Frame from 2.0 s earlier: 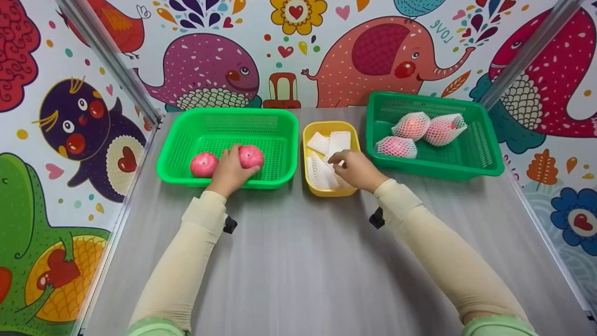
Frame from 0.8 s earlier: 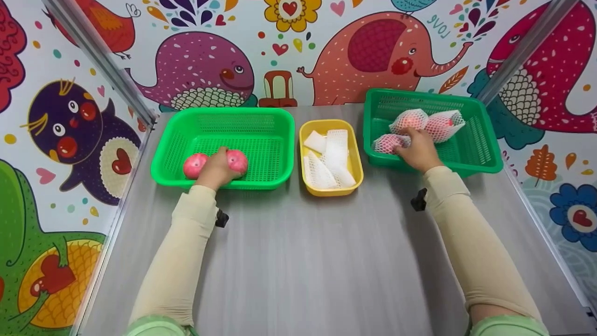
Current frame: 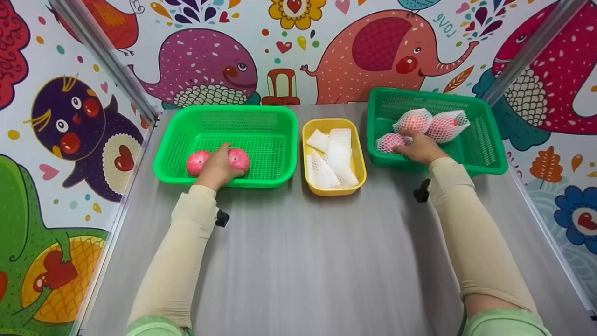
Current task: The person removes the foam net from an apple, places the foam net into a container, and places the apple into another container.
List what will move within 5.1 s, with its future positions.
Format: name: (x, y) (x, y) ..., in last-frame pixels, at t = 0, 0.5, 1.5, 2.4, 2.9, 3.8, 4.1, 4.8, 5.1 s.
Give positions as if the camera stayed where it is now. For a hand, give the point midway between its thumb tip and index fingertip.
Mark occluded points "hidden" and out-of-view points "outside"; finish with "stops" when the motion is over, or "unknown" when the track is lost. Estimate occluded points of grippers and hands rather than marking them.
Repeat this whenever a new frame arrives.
deep red apple: (393, 143) (391, 143) (392, 143) (391, 129) (368, 157) (337, 220) (332, 227) (337, 225) (333, 229)
white foam net: (392, 143) (390, 143) (391, 143) (390, 129) (370, 157) (338, 220) (334, 227) (338, 226) (335, 230)
left hand: (236, 161) (243, 152) (273, 156) (305, 186) (313, 188) (306, 223) (309, 231) (318, 236) (317, 235)
right hand: (396, 145) (395, 143) (394, 144) (389, 128) (367, 155) (335, 217) (331, 223) stops

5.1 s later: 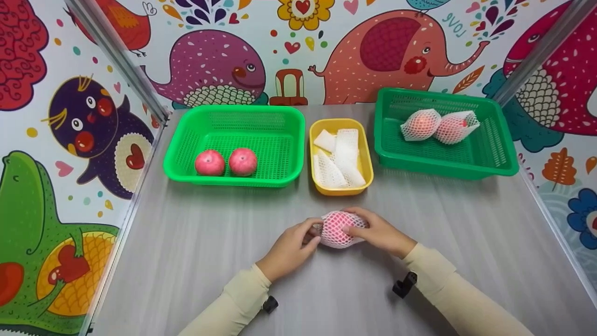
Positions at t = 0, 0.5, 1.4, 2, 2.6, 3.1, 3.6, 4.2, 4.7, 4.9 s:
deep red apple: (340, 229) (334, 231) (330, 231) stops
white foam net: (341, 229) (336, 231) (335, 232) (334, 231) (336, 231) (341, 231) (346, 230) (355, 218) (360, 180) (359, 154)
right hand: (341, 223) (337, 225) (333, 227) (331, 234) (334, 235) (342, 233) (350, 225) (360, 210) (368, 176) (370, 157)

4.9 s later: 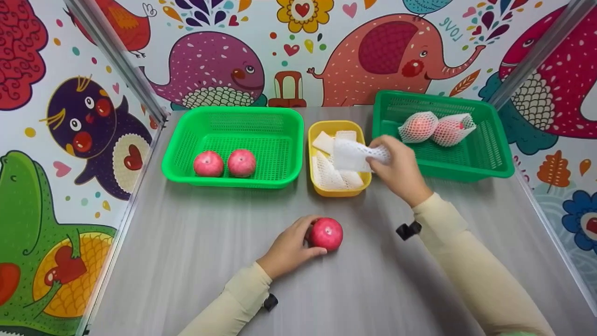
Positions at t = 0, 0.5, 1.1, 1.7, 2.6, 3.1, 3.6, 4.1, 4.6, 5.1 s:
deep red apple: (326, 234) (326, 234) (325, 231) (318, 205) (279, 163) (273, 156) (272, 156) (272, 162) stops
white foam net: (357, 156) (348, 141) (342, 156) (339, 161) stops
left hand: (324, 239) (324, 238) (324, 237) (315, 212) (277, 167) (273, 157) (277, 156) (277, 164) stops
right hand: (368, 159) (358, 149) (344, 170) (341, 175) stops

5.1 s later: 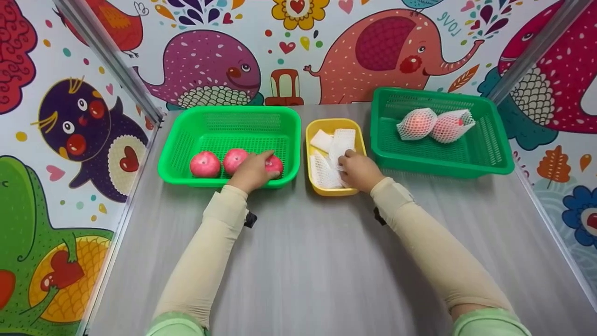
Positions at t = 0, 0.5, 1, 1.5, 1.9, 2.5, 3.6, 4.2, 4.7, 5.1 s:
red-yellow apple: (450, 126) (450, 126) (450, 126) (450, 126) (446, 127) (451, 135) (441, 141) (433, 127) (389, 158) (368, 186)
white foam net: (451, 126) (451, 126) (451, 126) (451, 126) (446, 126) (450, 134) (440, 141) (433, 127) (388, 158) (367, 186)
left hand: (276, 165) (274, 163) (291, 155) (321, 168) (338, 174) (344, 178) (311, 184) (307, 189) (308, 196) (309, 204)
right hand: (339, 174) (339, 177) (353, 157) (414, 124) (441, 129) (452, 138) (436, 140) (429, 129) (382, 166) (359, 197)

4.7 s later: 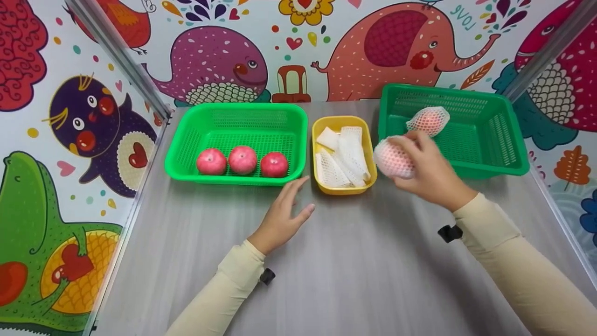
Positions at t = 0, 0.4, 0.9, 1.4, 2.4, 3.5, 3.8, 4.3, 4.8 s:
red-yellow apple: (396, 158) (374, 187) (355, 213) (343, 225) (345, 228) (339, 230) (336, 226) (329, 220) (327, 225)
white foam net: (395, 158) (373, 187) (355, 213) (342, 225) (345, 228) (346, 231) (348, 228) (357, 223) (365, 182)
left hand: (313, 195) (314, 203) (320, 216) (327, 227) (330, 225) (335, 233) (335, 230) (334, 225) (331, 229)
right hand: (389, 165) (365, 196) (350, 221) (338, 233) (345, 229) (347, 236) (349, 232) (358, 223) (372, 180)

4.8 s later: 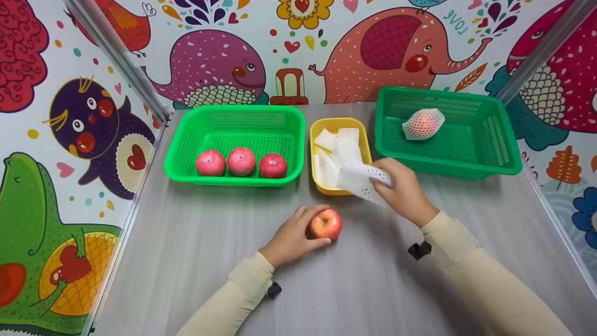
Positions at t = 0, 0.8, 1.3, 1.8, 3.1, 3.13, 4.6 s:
red-yellow apple: (326, 224) (326, 228) (327, 228) (326, 227) (317, 192) (316, 189) (272, 140)
white foam net: (362, 181) (339, 132) (328, 143) (325, 146) (326, 146) (326, 146) (331, 149)
left hand: (329, 229) (331, 233) (332, 233) (332, 232) (322, 197) (321, 194) (274, 143)
right hand: (369, 180) (340, 140) (327, 149) (318, 159) (321, 156) (322, 156) (393, 130)

